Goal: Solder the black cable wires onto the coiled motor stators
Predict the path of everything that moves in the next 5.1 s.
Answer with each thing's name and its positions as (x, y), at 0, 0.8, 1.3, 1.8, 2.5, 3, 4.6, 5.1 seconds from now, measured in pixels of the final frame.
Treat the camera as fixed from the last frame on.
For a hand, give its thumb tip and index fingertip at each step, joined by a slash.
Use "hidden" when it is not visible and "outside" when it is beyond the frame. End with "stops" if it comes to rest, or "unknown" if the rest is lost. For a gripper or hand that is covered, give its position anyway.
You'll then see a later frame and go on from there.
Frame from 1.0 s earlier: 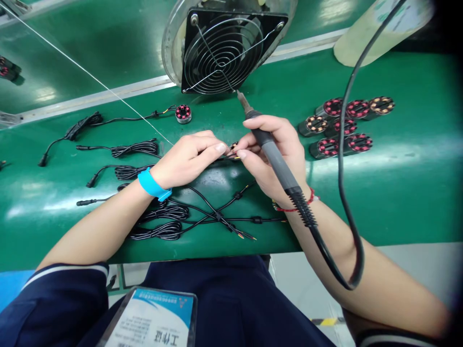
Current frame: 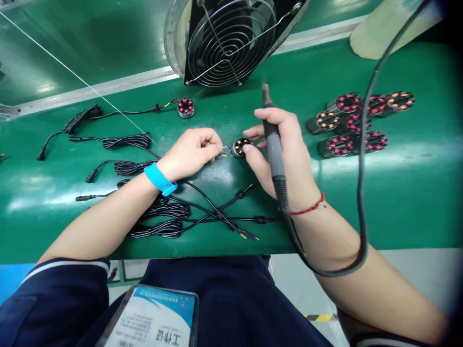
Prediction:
soldering iron: (274, 149) (318, 151) (315, 148) (313, 145) (257, 152) (252, 154) (290, 151) (321, 159)
left hand: (219, 150)/(220, 155) (219, 148)/(218, 155) (216, 148)/(218, 154) (218, 146)/(219, 154) (216, 146)/(219, 152) (214, 146)/(214, 147) (213, 151)/(217, 155) (214, 151)/(217, 156)
right hand: (240, 151)/(249, 118) (278, 142)/(271, 145) unknown

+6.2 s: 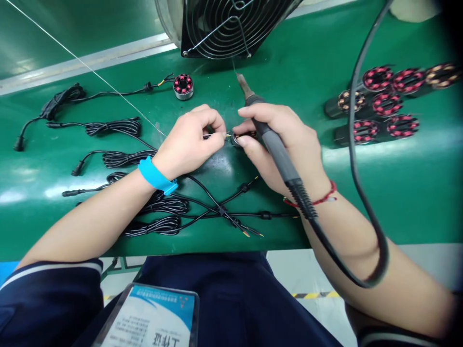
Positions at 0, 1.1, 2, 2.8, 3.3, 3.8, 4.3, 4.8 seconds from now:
soldering iron: (276, 149) (274, 137) (350, 122) (348, 145) (339, 131) (251, 147) (362, 138) (351, 146)
left hand: (216, 137)/(221, 141) (223, 133)/(222, 137) (221, 146)/(222, 151) (219, 143)/(221, 150) stops
right hand: (238, 139)/(232, 118) (233, 139)/(236, 108) (286, 121)/(284, 95) (311, 134)/(279, 140) (289, 125)/(280, 107) (231, 151)/(224, 116) (311, 135)/(292, 121) (307, 141)/(281, 142)

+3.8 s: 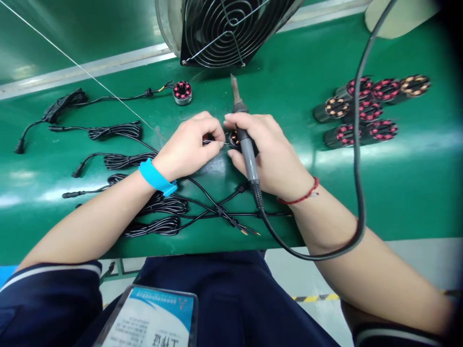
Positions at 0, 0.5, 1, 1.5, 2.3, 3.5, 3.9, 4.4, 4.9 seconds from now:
soldering iron: (247, 149) (343, 140) (333, 147) (337, 138) (267, 149) (252, 142) (247, 144) (247, 142) (287, 130)
copper-coiled motor stator: (236, 139) (240, 138) (240, 138) (240, 138) (238, 138) (238, 144) (231, 142) (229, 140) (194, 120)
bundled black cable: (115, 132) (115, 132) (118, 133) (117, 133) (116, 133) (110, 133) (114, 132) (107, 134) (79, 133)
left hand: (217, 144)/(219, 149) (217, 146)/(219, 151) (216, 145)/(220, 152) (216, 145)/(220, 150) (216, 145)/(220, 149) (211, 138)/(210, 142) (221, 138)/(216, 143) (222, 144)/(217, 151) (170, 109)/(172, 118)
right hand: (228, 153)/(221, 121) (300, 137)/(284, 125) (296, 142)/(273, 144) (292, 134)/(278, 123) (237, 148)/(235, 121) (231, 151)/(228, 119) (230, 149)/(225, 119) (231, 142)/(226, 118) (262, 126)/(266, 96)

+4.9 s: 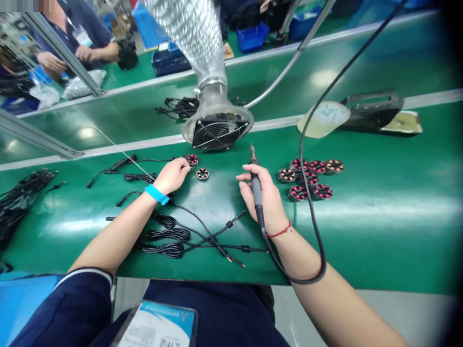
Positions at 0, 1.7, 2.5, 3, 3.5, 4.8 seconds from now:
soldering iron: (256, 188) (258, 177) (273, 176) (268, 177) (262, 179) (278, 186)
copper-coiled motor stator: (203, 174) (191, 95) (159, 88) (142, 120) stops
bundled black cable: (139, 178) (152, 110) (112, 84) (112, 106) stops
red-coiled stator with black cable: (192, 160) (184, 93) (150, 86) (135, 119) stops
bunch of black cables: (179, 107) (179, 107) (179, 107) (149, 120) hidden (155, 174)
left hand: (188, 167)/(188, 172) (174, 97)/(164, 96) (126, 98)/(121, 84) (142, 126)/(148, 111) unknown
right hand: (241, 184)/(241, 168) (245, 181)/(243, 170) (254, 173)/(260, 166) unknown

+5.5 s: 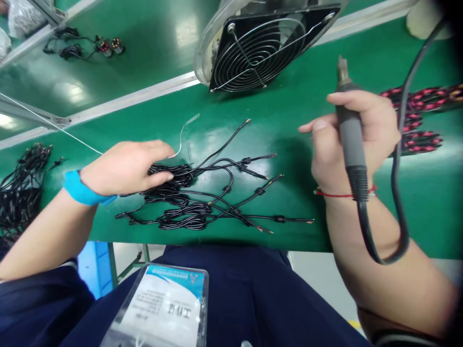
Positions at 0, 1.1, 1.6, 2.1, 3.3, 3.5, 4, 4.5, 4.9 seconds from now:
soldering iron: (352, 140) hidden hidden (378, 143) outside outside (337, 138) (288, 138) (275, 142)
bunch of black cables: (170, 176) (173, 176) (170, 175) (165, 148) hidden hidden hidden hidden hidden
copper-coiled motor stator: (362, 117) (362, 117) (362, 117) (362, 117) (362, 117) (362, 117) (307, 125) (256, 137) (258, 138)
left hand: (171, 176)/(175, 159) (233, 201)/(240, 190) (160, 177)/(162, 167) (150, 150)/(147, 141) (236, 155)/(236, 151) (245, 147)/(240, 146) (247, 159)/(244, 160) (246, 128)/(239, 132) (246, 143)/(238, 151)

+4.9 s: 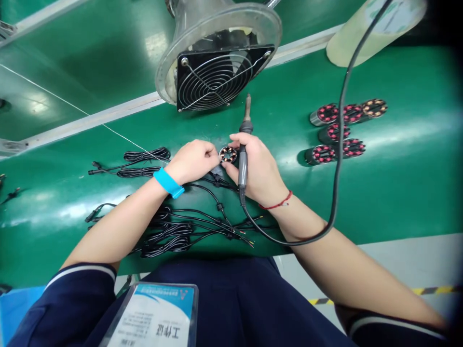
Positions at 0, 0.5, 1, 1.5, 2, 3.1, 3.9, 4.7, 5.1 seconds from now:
soldering iron: (244, 156) (244, 159) (243, 164) (259, 159) (281, 156) (273, 158) (268, 165) (298, 192) (294, 191)
left hand: (219, 157)/(213, 166) (214, 146)/(211, 154) (218, 148)/(213, 155) (217, 168)/(219, 165) (222, 157)/(221, 159) (235, 140)/(235, 129) (229, 165)/(225, 167) (215, 149)/(213, 155) (215, 148)/(213, 154)
right hand: (227, 163)/(228, 138) (228, 166)/(227, 140) (227, 168)/(224, 141) (243, 163)/(237, 133) (244, 152)/(259, 123) (232, 158)/(248, 125) (229, 164)/(242, 133) (253, 176)/(262, 165) (253, 178)/(261, 166)

